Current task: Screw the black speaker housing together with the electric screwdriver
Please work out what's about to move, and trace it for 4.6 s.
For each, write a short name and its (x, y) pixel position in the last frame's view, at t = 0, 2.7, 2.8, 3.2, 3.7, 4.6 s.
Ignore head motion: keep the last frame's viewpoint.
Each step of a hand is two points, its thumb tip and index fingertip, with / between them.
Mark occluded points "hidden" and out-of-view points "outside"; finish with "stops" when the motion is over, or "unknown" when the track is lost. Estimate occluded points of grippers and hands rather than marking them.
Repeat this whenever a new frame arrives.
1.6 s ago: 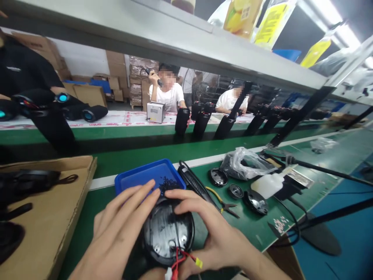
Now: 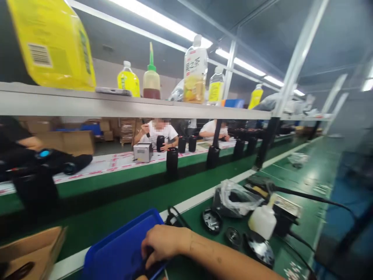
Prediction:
black electric screwdriver: (177, 224) (177, 224) (177, 224) (177, 224) (184, 246) (218, 182)
right hand: (145, 268)/(147, 255) outside outside outside (182, 248)/(187, 239) unknown

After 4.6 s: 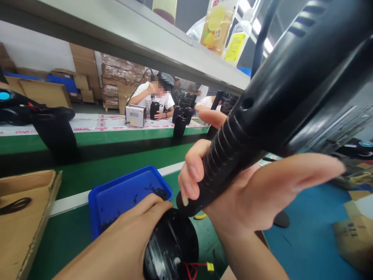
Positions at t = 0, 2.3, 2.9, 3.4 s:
black electric screwdriver: hidden (262, 114) (255, 110) (258, 132)
black speaker housing with red wires: (172, 247) (168, 235) stops
left hand: (170, 204)/(167, 199) (140, 214)/(142, 210) (135, 201)/(128, 204) (166, 186)/(167, 193)

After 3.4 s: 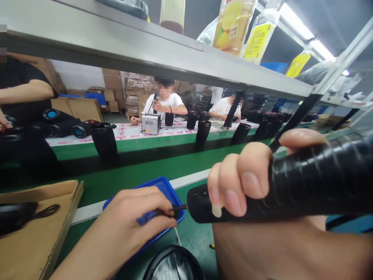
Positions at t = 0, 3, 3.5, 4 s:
black speaker housing with red wires: (174, 268) outside outside (176, 268)
left hand: (173, 213)/(172, 224) outside outside (151, 212)/(160, 209)

